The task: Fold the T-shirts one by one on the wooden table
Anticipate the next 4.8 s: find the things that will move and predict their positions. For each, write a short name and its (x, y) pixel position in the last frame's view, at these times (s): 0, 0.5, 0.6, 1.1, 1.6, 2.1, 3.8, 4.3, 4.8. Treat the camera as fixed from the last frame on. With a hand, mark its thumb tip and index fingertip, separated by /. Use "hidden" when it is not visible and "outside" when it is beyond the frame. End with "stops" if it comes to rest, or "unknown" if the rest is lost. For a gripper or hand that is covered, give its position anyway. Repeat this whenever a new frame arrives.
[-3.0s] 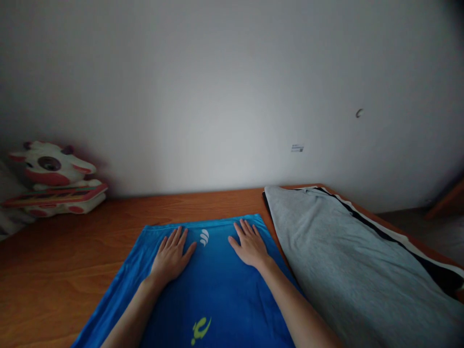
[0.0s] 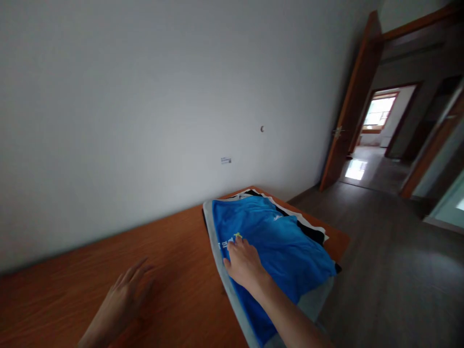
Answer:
blue T-shirt: (274, 253) (270, 249) (270, 249) (270, 249) (270, 249) (270, 249) hidden (167, 288) (156, 309)
left hand: (151, 280)/(153, 269) (100, 325)/(100, 305) (100, 329)/(97, 308) (102, 331)/(99, 313) (103, 331)/(100, 312) (102, 331)/(100, 313) (99, 333)/(99, 312) (117, 337)/(126, 313) outside/(124, 306)
right hand: (227, 258)/(228, 249) (165, 282)/(169, 262) (164, 284)/(169, 266) stops

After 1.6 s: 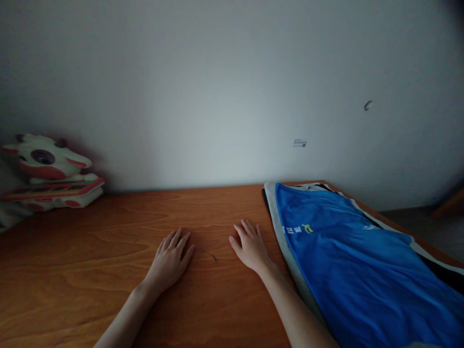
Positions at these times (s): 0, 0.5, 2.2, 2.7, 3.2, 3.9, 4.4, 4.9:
blue T-shirt: (354, 257) (354, 257) hidden (250, 242) (230, 254) (205, 267) (216, 259) (218, 224)
left hand: (191, 248)/(188, 235) (190, 247)/(188, 235) (188, 247)/(186, 234) (201, 257)/(206, 244) (207, 280)/(208, 239) (201, 260)/(209, 250) (205, 278)/(208, 236) (200, 279)/(211, 263)

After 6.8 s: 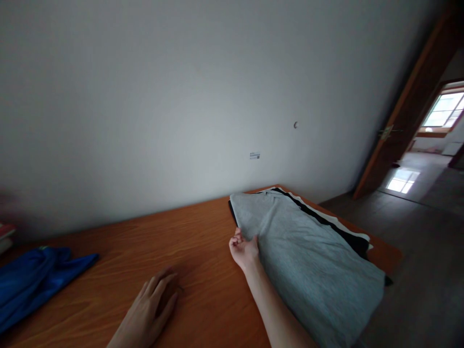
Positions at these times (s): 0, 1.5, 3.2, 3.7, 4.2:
grey T-shirt: (308, 259) (236, 274) (152, 304) outside outside
left hand: (173, 295)/(178, 277) (166, 296)/(172, 277) (151, 303)/(153, 272) outside (111, 293)/(113, 282)

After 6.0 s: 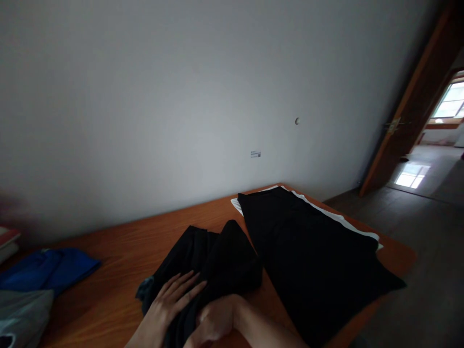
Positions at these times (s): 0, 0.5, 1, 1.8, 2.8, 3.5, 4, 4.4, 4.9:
greenish-black T-shirt: (203, 271) (170, 265) outside outside stops
black T-shirt: (315, 256) (315, 256) (315, 256) (309, 251) (217, 276) (158, 286) (166, 309) (185, 291) outside
left hand: (188, 335)/(202, 286) (133, 278)/(132, 263) unknown
right hand: outside (172, 294)/(176, 304) (175, 288)/(179, 299) (256, 228)/(239, 234) (169, 333)/(199, 342) (192, 270)/(202, 286) (182, 286)/(190, 270) (195, 270)/(204, 256) (196, 262)/(201, 255)

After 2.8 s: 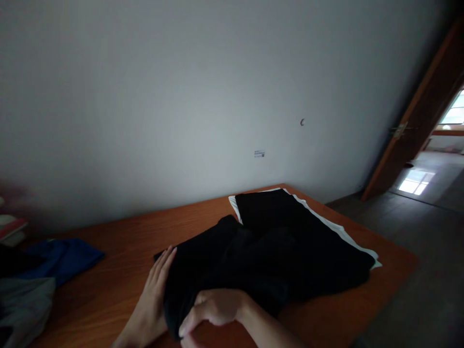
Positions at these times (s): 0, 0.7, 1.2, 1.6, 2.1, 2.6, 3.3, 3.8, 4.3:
black T-shirt: (221, 271) (164, 277) (170, 300) (188, 285) outside outside stops
black T-shirt with white trim: (315, 242) (315, 242) (315, 242) (315, 242) (315, 242) (315, 242) (315, 242) (302, 243) (302, 244)
left hand: (183, 293)/(175, 254) (126, 268)/(156, 246) (167, 295)/(166, 261) (177, 307)/(169, 252) outside outside (184, 270)/(193, 257) (188, 277)/(194, 271) (188, 278)/(194, 278)
right hand: (174, 323)/(202, 334) (197, 264)/(206, 280) (185, 280)/(192, 265) (198, 265)/(206, 251) (199, 257)/(204, 251) (195, 264)/(198, 259) (252, 229)/(241, 231) (248, 234)/(249, 228) (251, 235)/(252, 236)

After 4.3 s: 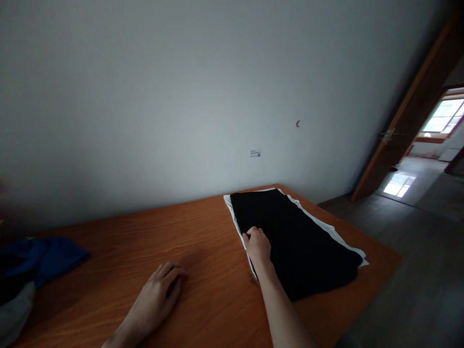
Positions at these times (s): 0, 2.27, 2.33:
black T-shirt with white trim: (296, 244) (180, 287) (173, 290)
right hand: (246, 234)/(247, 236) (184, 278)/(189, 256) (184, 281)/(189, 252)

